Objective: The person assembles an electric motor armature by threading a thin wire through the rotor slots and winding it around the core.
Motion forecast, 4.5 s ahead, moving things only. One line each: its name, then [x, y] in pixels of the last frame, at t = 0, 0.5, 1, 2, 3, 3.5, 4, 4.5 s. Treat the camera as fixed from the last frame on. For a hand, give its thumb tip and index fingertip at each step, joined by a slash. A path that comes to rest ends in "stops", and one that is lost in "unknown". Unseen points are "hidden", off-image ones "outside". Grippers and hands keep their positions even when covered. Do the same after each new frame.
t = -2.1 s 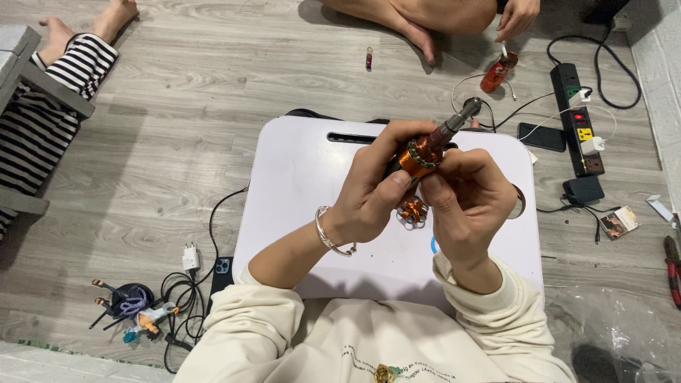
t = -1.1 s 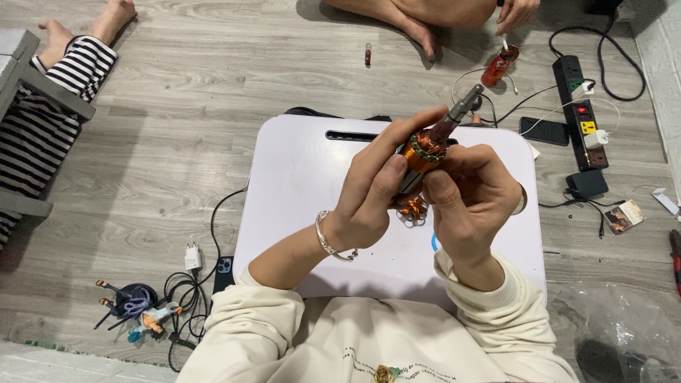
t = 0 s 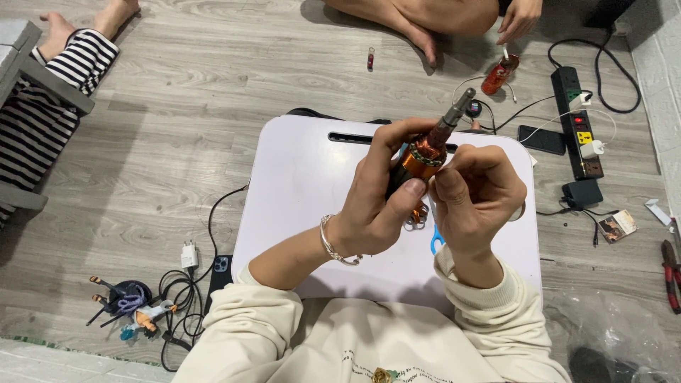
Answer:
copper-wound motor armature with steel shaft: [424, 159] [420, 165] [421, 166] [437, 157] [420, 164] [438, 156] [435, 155] [437, 161]
thin copper wire strand: [435, 173] hidden hidden [454, 163] hidden hidden hidden hidden
left hand: [421, 180]/[433, 128] [409, 184]/[430, 136] [405, 184]/[433, 142] [426, 181]/[448, 115] [408, 179]/[435, 134] [415, 167]/[448, 119] [423, 170]/[445, 116] [421, 171]/[451, 125]
right hand: [446, 168]/[454, 173] [446, 169]/[455, 174] [447, 171]/[454, 172] [458, 168]/[463, 172] [439, 178]/[446, 176] [445, 178]/[456, 175] [444, 180]/[452, 175] [449, 184]/[455, 178]

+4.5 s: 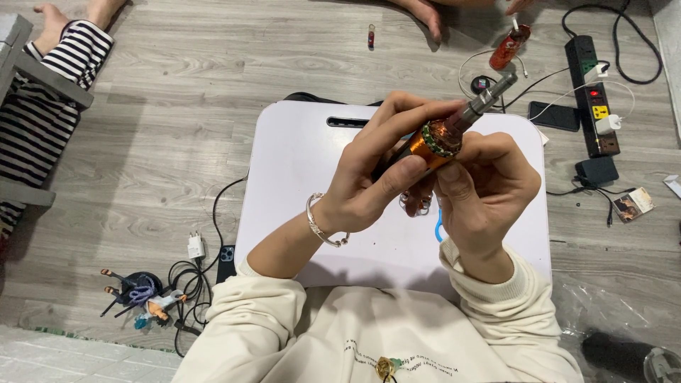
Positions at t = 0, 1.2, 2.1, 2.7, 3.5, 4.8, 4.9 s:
copper-wound motor armature with steel shaft: [435, 145] [436, 145] [421, 157] [425, 153] [416, 160] [420, 157] [421, 157]
left hand: [417, 157]/[449, 103] [427, 166]/[445, 105] [411, 178]/[437, 128] [412, 185]/[438, 123] [406, 179]/[434, 139] [410, 178]/[436, 123] [419, 186]/[437, 124]
right hand: [448, 170]/[456, 162] [444, 170]/[457, 167] [431, 183]/[445, 175] [433, 177]/[448, 170] [427, 186]/[442, 182] [434, 177]/[449, 179] [434, 176]/[448, 178]

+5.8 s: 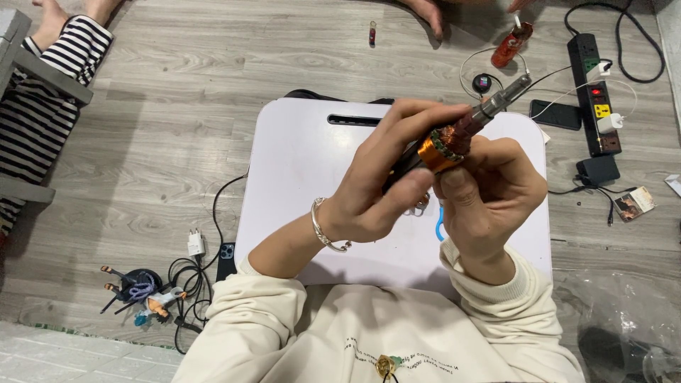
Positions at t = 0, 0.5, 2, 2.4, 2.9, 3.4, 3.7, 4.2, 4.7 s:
copper-wound motor armature with steel shaft: [441, 149] [453, 144] [429, 155] [427, 154] [427, 152] [426, 150] [436, 145] [418, 157] [409, 155]
left hand: [422, 172]/[455, 111] [427, 171]/[441, 105] [410, 173]/[439, 122] [405, 171]/[444, 123] [414, 166]/[447, 120] [423, 174]/[445, 121] [418, 161]/[449, 100] [410, 176]/[432, 129] [415, 177]/[427, 119]
right hand: [456, 172]/[465, 171] [459, 168]/[467, 160] [436, 175]/[451, 175] [437, 177]/[449, 172] [439, 175]/[451, 172] [442, 174]/[449, 170] [445, 174]/[451, 161] [432, 178]/[443, 177] [439, 180]/[441, 172]

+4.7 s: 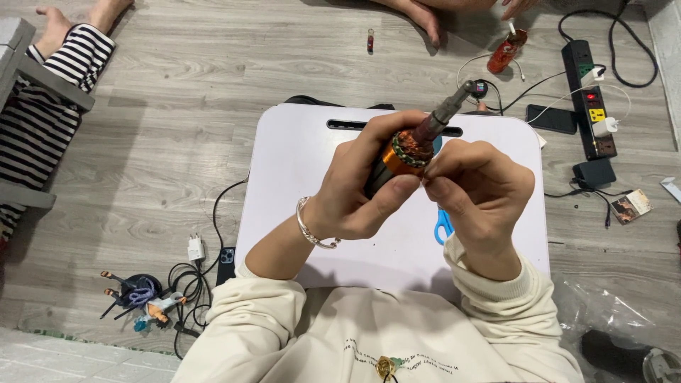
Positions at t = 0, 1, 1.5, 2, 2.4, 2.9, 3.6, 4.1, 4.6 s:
copper-wound motor armature with steel shaft: [404, 155] [392, 155] [405, 176] [400, 169] [407, 177] [396, 166] [367, 160] [369, 157] [385, 158]
thin copper wire strand: [422, 178] [424, 186] [428, 193] [425, 192] [431, 185] [424, 175] [398, 167] [399, 173] [402, 180]
left hand: [411, 176]/[421, 120] [395, 178]/[409, 121] [410, 201]/[419, 144] [407, 193]/[414, 135] [415, 200]/[419, 146] [404, 190]/[406, 133] [377, 178]/[377, 121] [378, 182]/[386, 122] [395, 183]/[399, 132]
right hand: [434, 179]/[436, 172] [439, 188]/[451, 177] [438, 191]/[448, 185] [440, 190]/[442, 184] [432, 176]/[439, 172] [443, 165]/[442, 160] [437, 140]/[436, 145] [435, 180]/[415, 134] [420, 176]/[411, 177]

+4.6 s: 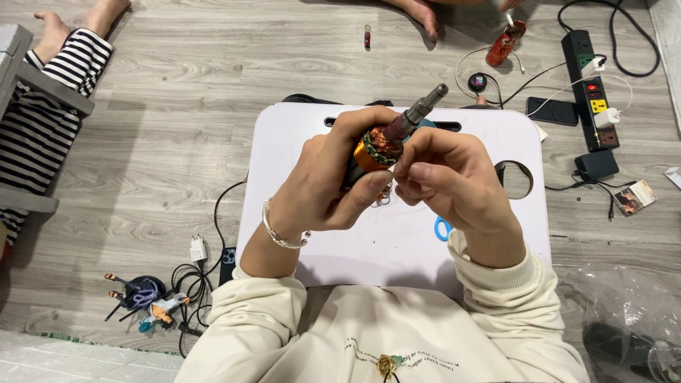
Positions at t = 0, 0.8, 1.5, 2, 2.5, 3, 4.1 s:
copper-wound motor armature with steel shaft: [376, 151] [357, 149] [353, 148] [375, 155] [389, 162] [402, 175] [344, 165]
thin copper wire strand: [395, 173] [391, 167] [379, 169] [392, 182] [409, 185] [421, 194] [383, 174]
left hand: [386, 176]/[390, 124] [363, 171]/[366, 115] [360, 170]/[364, 117] [382, 178]/[389, 128] [392, 186]/[405, 132] [405, 200]/[420, 145] [355, 187]/[354, 128]
right hand: [413, 169]/[404, 171] [436, 153]/[423, 160] [432, 143]/[397, 156] [414, 174]/[400, 174] [416, 183]/[419, 182] [421, 191]/[411, 177] [402, 172]/[403, 172]

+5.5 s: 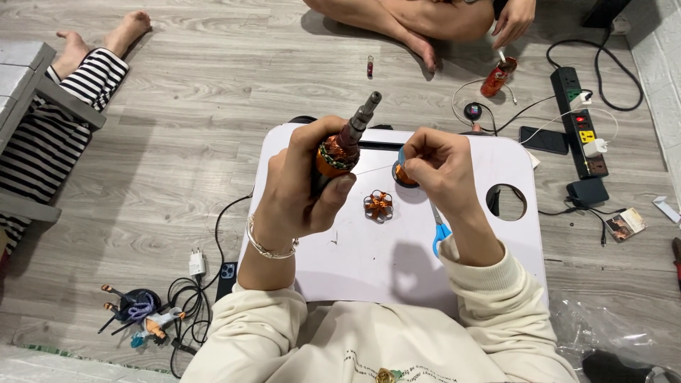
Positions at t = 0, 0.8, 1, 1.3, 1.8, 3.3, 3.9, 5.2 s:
copper-wound motor armature with steel shaft: [336, 156] [323, 161] [324, 161] [320, 162] [319, 164] [378, 181] [407, 177] [422, 163]
thin copper wire strand: [378, 168] [374, 163] [374, 164] [370, 163] [366, 164] [415, 209] [424, 198] hidden
left hand: [346, 171]/[345, 122] [332, 176]/[327, 125] [332, 176]/[328, 126] [330, 175]/[325, 124] [329, 180]/[325, 131] [391, 204]/[399, 153] [417, 195]/[420, 144] [406, 172]/[437, 142]
right hand: [405, 162]/[406, 166] [406, 158]/[404, 160] [404, 157]/[404, 160] [402, 156]/[401, 159] [397, 158]/[396, 161] [467, 237]/[458, 241] [407, 196]/[414, 188] [426, 179]/[429, 178]

